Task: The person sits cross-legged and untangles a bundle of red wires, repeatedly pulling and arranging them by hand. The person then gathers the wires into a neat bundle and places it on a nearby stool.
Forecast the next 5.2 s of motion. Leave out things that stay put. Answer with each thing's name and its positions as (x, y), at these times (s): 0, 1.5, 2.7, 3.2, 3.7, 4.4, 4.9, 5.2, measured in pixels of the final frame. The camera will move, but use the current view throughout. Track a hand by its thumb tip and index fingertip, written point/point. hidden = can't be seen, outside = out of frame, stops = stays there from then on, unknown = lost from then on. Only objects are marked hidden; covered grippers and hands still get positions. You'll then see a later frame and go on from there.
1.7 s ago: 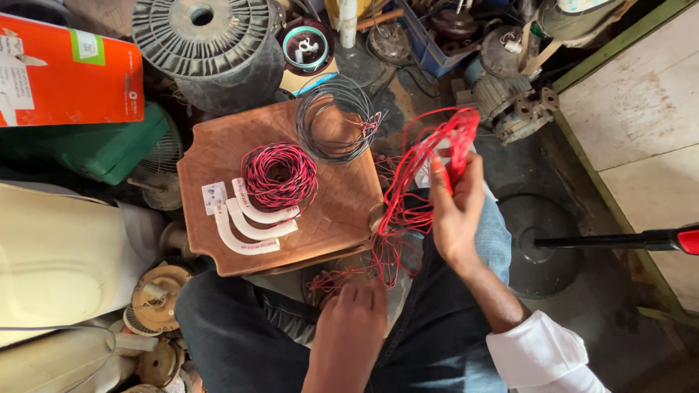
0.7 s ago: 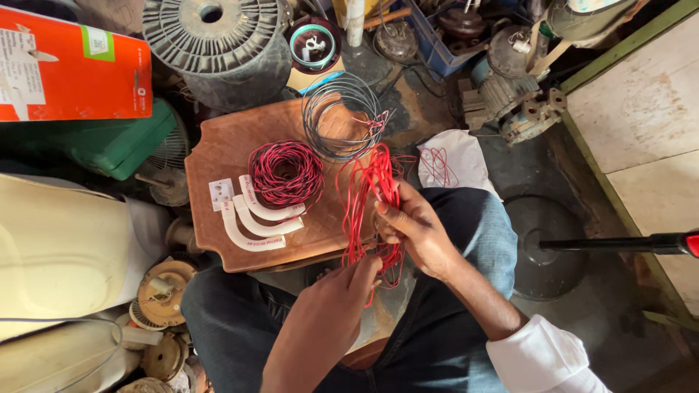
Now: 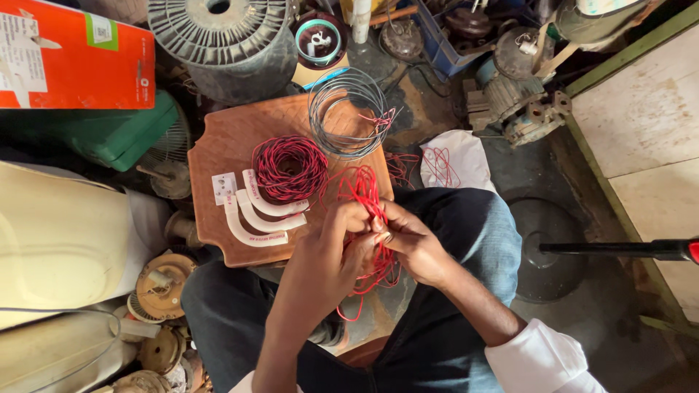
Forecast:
bundle of red wire: (369, 224) (382, 212) (371, 246) (359, 233) (335, 229) (362, 220) (352, 223) (338, 224)
left hand: (378, 232)/(366, 217) (389, 288)/(379, 280) (377, 238)/(354, 181) (338, 207)/(346, 193) (300, 196)/(303, 181) (321, 205)/(324, 178) (307, 194)/(315, 184) (293, 192)/(297, 196)
right hand: (373, 231)/(359, 214) (394, 211)/(385, 220) (409, 206)/(393, 240) (390, 203)/(370, 228) (365, 239)/(356, 247) (410, 183)/(409, 219) (392, 190)/(387, 221) (372, 223)/(349, 213)

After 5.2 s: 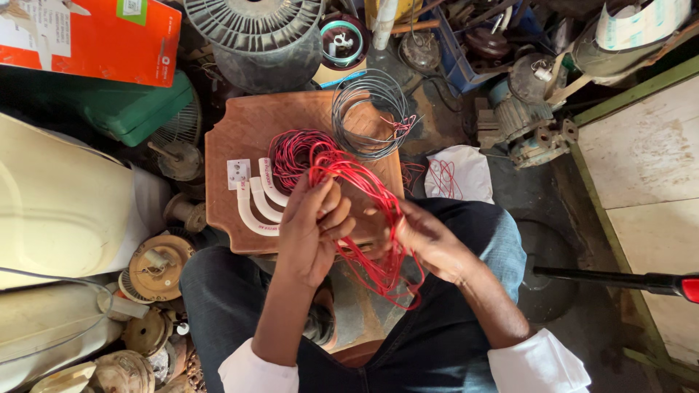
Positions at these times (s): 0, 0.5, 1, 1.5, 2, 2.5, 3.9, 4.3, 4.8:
bundle of red wire: (363, 218) (336, 212) (333, 211) (330, 213) (328, 214) (348, 222) (374, 213) (391, 201) (373, 194)
left hand: (324, 180)/(328, 185) (278, 171)/(278, 181) (267, 171)/(274, 183) (266, 170)/(266, 194) (261, 175)/(262, 190) (300, 187)/(301, 187) (333, 197)/(337, 174) (367, 272)/(367, 253) (357, 200)/(366, 196)
right hand: (396, 221)/(372, 209) (374, 230)/(368, 236) (371, 228)/(369, 228) (369, 238)/(362, 245) (410, 192)/(402, 200) (389, 218)/(375, 204) (433, 197)/(421, 219) (448, 192)/(438, 213) (414, 200)/(399, 220)

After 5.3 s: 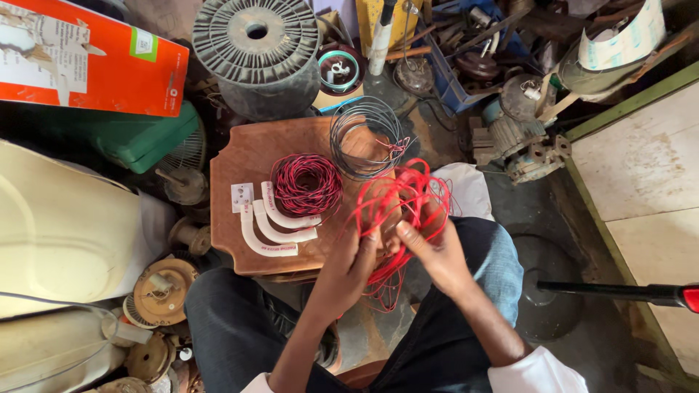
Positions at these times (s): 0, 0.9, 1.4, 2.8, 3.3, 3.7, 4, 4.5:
bundle of red wire: (396, 224) (399, 247) (389, 260) (386, 244) (385, 250) (376, 259) (369, 256) (356, 255)
left hand: (373, 234)/(377, 212) (365, 248)/(359, 247) (355, 222)/(347, 226) (367, 226)/(362, 201) (385, 233)/(369, 203) (369, 227)/(359, 209) (358, 220)/(350, 208) (338, 212)/(333, 203)
right hand: (400, 225)/(396, 212) (426, 213)/(416, 230) (391, 243)/(385, 255) (422, 208)/(389, 224) (404, 217)/(396, 239) (385, 227)/(375, 244) (394, 229)/(369, 230) (367, 246)/(363, 220)

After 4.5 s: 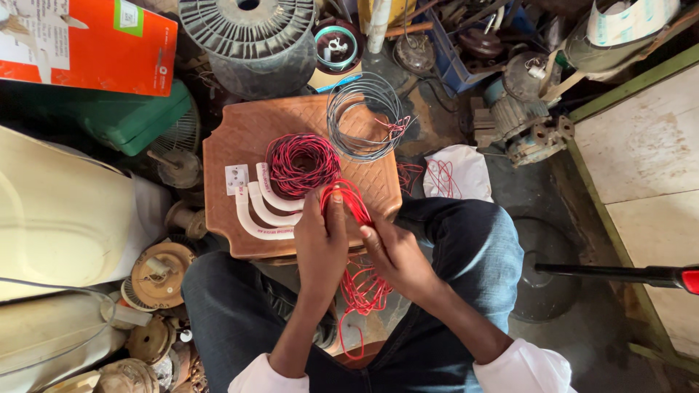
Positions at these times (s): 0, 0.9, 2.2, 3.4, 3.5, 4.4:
bundle of red wire: (355, 240) (354, 246) (322, 244) (309, 243) (307, 243) (314, 238)
left hand: (337, 196)/(332, 187) (328, 197)/(338, 179) (250, 200)/(264, 185) (235, 204)/(253, 190) (232, 201)/(251, 189) (260, 195)/(280, 188)
right hand: (367, 231)/(363, 205) (363, 233)/(357, 241) (352, 248)/(342, 240) (329, 302)/(329, 247) (333, 296)/(324, 254) (336, 295)/(330, 264)

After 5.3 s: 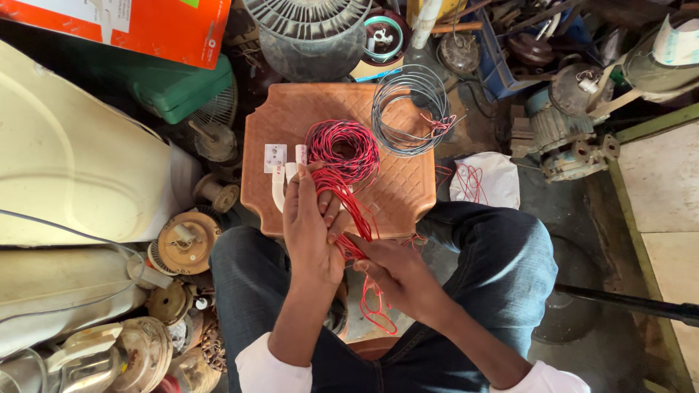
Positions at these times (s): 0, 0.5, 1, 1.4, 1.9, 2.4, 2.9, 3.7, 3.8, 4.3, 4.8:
bundle of red wire: (349, 226) (361, 215) (393, 198) (383, 197) (364, 187) (392, 198) (398, 204) (419, 211) (420, 212) (478, 212) (557, 248)
left hand: (305, 174)/(321, 168) (311, 171)/(334, 164) (393, 220)/(402, 201) (387, 208)/(391, 202) (344, 197)/(358, 210) (353, 188)/(369, 209) (358, 186)/(373, 206) (400, 197)/(403, 215) (395, 197)/(399, 217) (387, 240)/(398, 223) (397, 269)/(402, 268)
right hand: (358, 268)/(349, 234) (385, 267)/(372, 230) (399, 235)/(403, 211) (396, 239)/(399, 213) (412, 221)/(431, 187) (409, 219)/(400, 234) (448, 210)/(419, 228) (455, 199)/(439, 221) (461, 194)/(445, 216) (513, 208)/(514, 218) (577, 212)/(572, 230)

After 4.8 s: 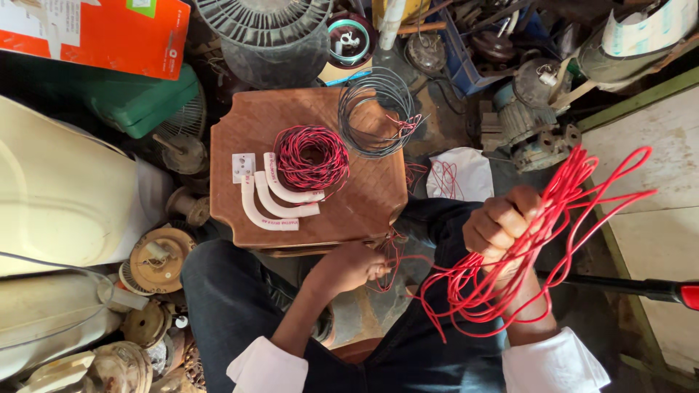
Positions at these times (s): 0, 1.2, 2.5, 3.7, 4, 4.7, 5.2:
bundle of red wire: (524, 240) (468, 204) (474, 168) (473, 164) (465, 175) (491, 161) (549, 161)
left hand: (375, 272)/(380, 270) (401, 271)/(403, 270) (357, 237)/(354, 223) (355, 281)/(368, 263) (362, 272)/(373, 250) (352, 258)/(368, 247) (359, 260)/(359, 249)
right hand: (538, 206)/(535, 223) (489, 189)/(470, 190) (505, 165)/(494, 181) (524, 158)/(496, 177) (516, 160)/(490, 191) (539, 159)/(516, 186) (607, 158)/(580, 182)

